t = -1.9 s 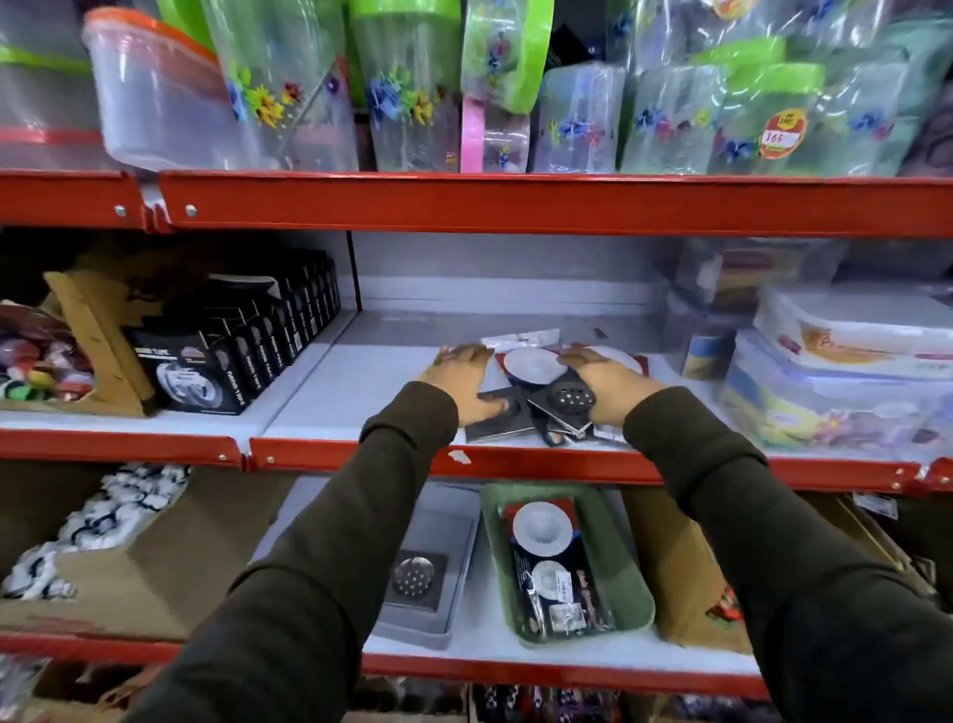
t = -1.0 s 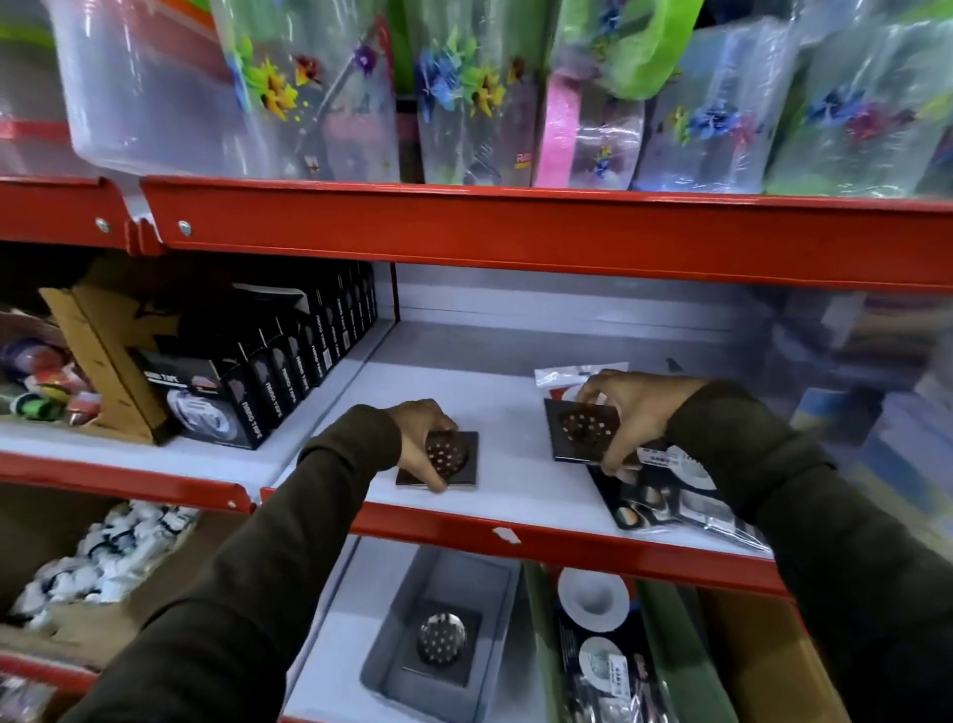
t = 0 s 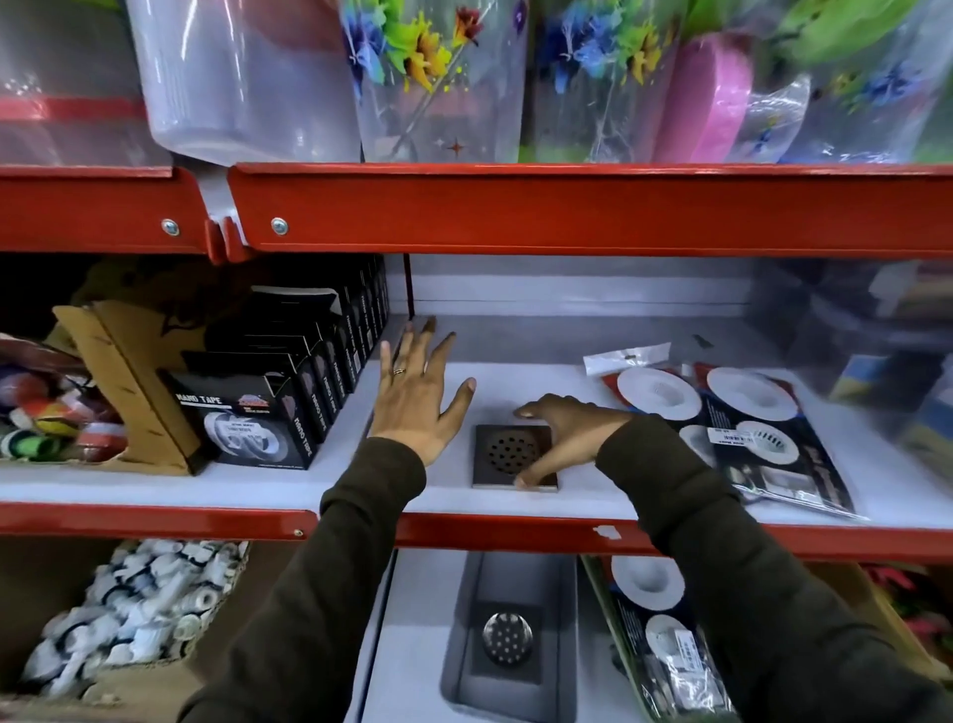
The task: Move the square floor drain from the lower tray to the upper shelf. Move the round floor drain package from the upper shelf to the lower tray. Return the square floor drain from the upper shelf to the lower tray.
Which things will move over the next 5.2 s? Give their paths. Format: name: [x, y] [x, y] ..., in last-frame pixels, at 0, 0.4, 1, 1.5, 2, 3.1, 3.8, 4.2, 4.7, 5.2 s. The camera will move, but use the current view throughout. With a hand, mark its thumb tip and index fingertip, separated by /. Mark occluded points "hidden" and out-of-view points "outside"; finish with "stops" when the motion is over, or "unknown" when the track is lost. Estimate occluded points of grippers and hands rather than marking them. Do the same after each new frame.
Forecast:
square steel floor drain: [511, 465] [511, 465] [511, 465] [511, 465] [511, 465] [511, 465] [511, 465] [511, 456] [549, 568] [497, 631]
square steel floor drain: [514, 455] [491, 452] [491, 452] [491, 452] [491, 452] [544, 658] [476, 629] [476, 629] [476, 629] hidden
round white drain package: [768, 438] [781, 408] [737, 409] [736, 435] [746, 440] stops
round white drain package: [673, 413] [707, 432] [664, 396] hidden hidden [659, 379] stops
left hand: [470, 378]/[450, 332] [636, 389]/[612, 368] [737, 445]/[684, 428] [714, 469]/[690, 445] [678, 413]/[652, 375] [461, 466]/[445, 408] stops
right hand: [515, 480]/[514, 415] [691, 409]/[706, 379] [768, 425]/[772, 383] [803, 470]/[781, 441] [771, 440]/[774, 391] outside/[527, 640] [489, 660]/[491, 623] [523, 499]/[523, 454] [559, 674]/[547, 526] [501, 685]/[514, 599]

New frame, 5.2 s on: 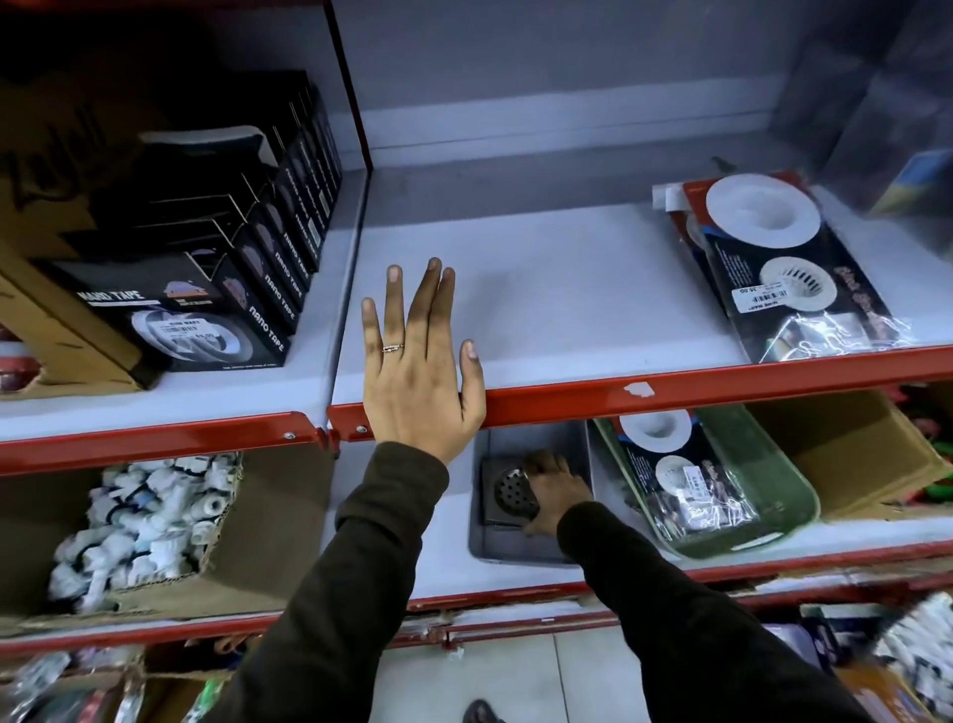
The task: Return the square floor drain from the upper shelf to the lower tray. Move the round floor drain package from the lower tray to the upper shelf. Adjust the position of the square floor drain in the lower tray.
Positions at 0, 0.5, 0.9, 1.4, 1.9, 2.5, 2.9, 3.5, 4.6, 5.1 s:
round white drain package: [789, 268] [789, 268] [803, 264] [881, 324] [750, 502] [826, 516] [826, 516] hidden hidden hidden
round white drain package: [677, 213] [677, 213] [677, 213] [677, 213] [677, 213] [677, 213] [778, 278] [749, 522] [718, 479] [718, 479]
left hand: [459, 342]/[433, 271] [497, 348]/[463, 296] [769, 316]/[714, 287] [829, 404]/[791, 369] [723, 556]/[706, 541] [782, 326]/[711, 309] [837, 332]/[801, 328] [789, 632]/[760, 604] [514, 466]/[479, 481] [514, 517]/[496, 467]
right hand: [524, 536]/[527, 462] [574, 494]/[585, 494] [886, 296]/[924, 255] outside/[927, 378] [815, 542]/[792, 509] [896, 308]/[899, 289] outside [875, 610]/[813, 564] [568, 446]/[550, 475] [541, 528]/[542, 462]

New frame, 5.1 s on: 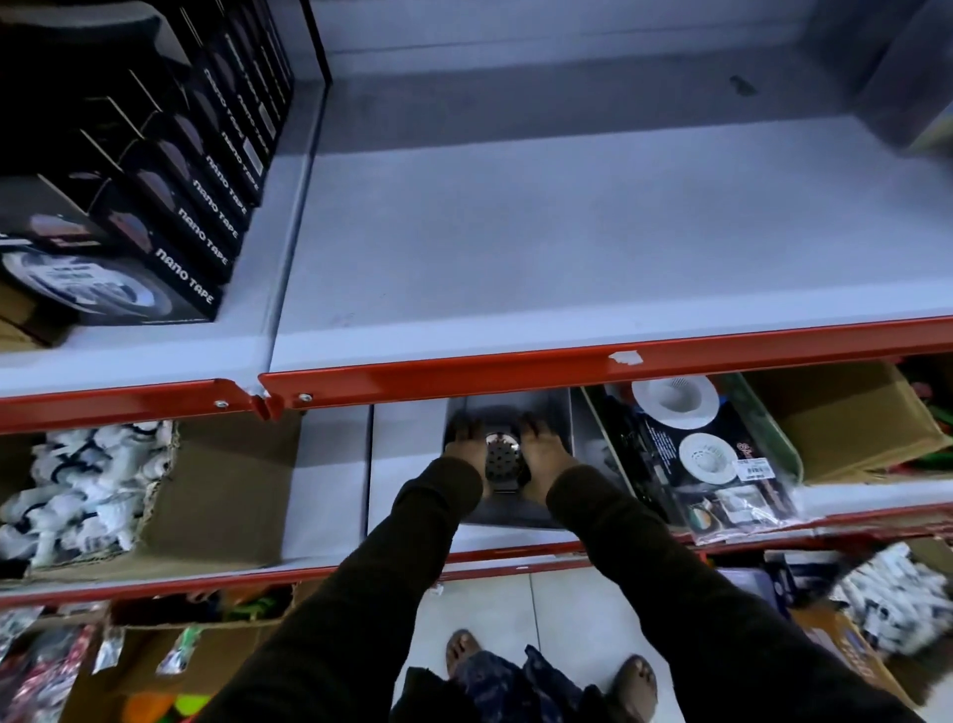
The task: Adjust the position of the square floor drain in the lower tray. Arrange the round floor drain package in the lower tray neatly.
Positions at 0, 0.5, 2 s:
square steel floor drain: [503, 458] [507, 452] [530, 448]
round white drain package: [703, 444] [703, 444] [680, 426]
left hand: [489, 478]/[472, 426] [496, 463]/[491, 411] [628, 358]/[640, 367]
right hand: [516, 489]/[521, 421] [516, 489]/[516, 425] [693, 363]/[677, 370]

